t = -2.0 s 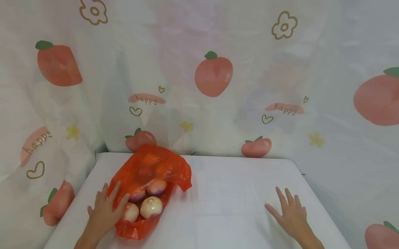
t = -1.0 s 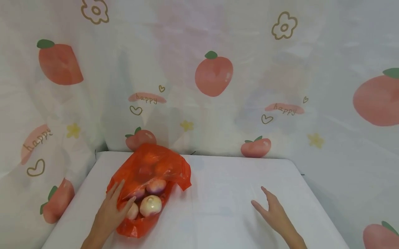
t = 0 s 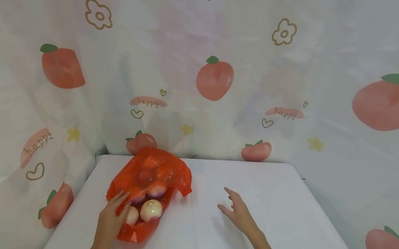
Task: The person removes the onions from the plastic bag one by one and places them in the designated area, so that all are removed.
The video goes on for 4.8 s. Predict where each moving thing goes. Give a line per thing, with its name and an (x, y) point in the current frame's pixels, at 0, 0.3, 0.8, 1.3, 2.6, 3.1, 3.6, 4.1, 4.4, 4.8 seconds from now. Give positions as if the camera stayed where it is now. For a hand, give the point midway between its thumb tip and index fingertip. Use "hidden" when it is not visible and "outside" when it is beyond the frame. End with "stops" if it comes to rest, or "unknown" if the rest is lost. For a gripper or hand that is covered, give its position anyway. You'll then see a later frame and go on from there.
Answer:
right hand: (229, 195) (219, 199) (203, 199) (191, 195) (173, 198) (168, 195) (165, 200) (159, 205) (158, 207) (159, 209)

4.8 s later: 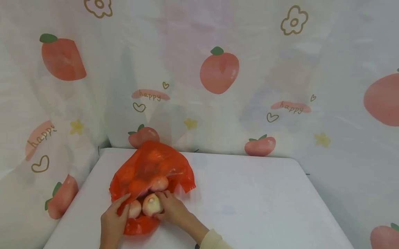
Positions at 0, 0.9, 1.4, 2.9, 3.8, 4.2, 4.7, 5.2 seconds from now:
white and purple onion: (153, 205) (169, 197) (189, 198) (209, 174) stops
right hand: (162, 203) (178, 198) (197, 197) (218, 174) (220, 174) (223, 174) (217, 171) (205, 172)

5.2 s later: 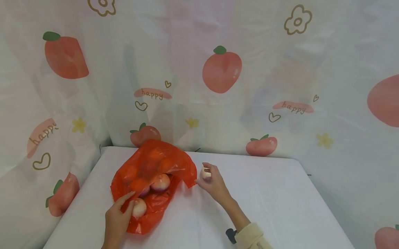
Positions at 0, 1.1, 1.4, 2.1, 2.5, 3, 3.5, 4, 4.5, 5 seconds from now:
white and purple onion: (138, 207) (138, 207) (138, 207) (138, 207) (138, 207) (138, 209) (139, 210) (144, 204) (150, 200) (159, 195)
right hand: (206, 171) (173, 191) (166, 193) (151, 197) (148, 201) (144, 205) (146, 206) (153, 202) (157, 197) (168, 194)

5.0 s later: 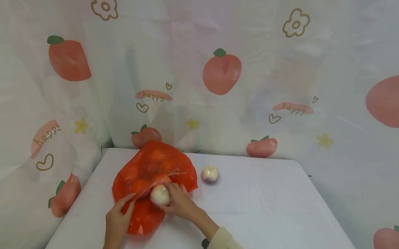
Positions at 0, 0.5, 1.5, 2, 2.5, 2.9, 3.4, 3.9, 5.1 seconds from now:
white and purple onion: (160, 196) (172, 198) (199, 197) (215, 195) (224, 192) (231, 185) (234, 179) stops
right hand: (169, 194) (180, 197) (207, 197) (223, 194) (232, 191) (240, 184) (242, 178) (243, 177) (237, 172)

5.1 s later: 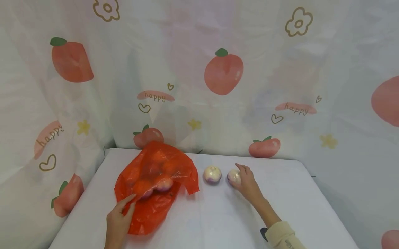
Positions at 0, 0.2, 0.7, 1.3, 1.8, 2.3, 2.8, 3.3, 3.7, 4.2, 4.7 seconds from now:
right hand: (239, 173) (231, 172) (208, 179) (181, 192) (174, 185) (172, 185) (168, 179) (167, 179) (171, 182) (173, 184) (177, 188)

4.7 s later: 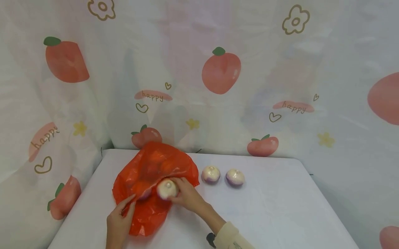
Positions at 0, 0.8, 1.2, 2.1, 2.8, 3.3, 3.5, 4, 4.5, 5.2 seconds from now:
white and purple onion: (167, 190) (173, 191) (175, 190) (193, 189) (222, 173) (238, 171) (243, 170) (253, 174) (254, 179) (255, 180)
right hand: (175, 188) (182, 190) (184, 189) (202, 188) (232, 174) (248, 170) (253, 169) (263, 172) (263, 177) (265, 177)

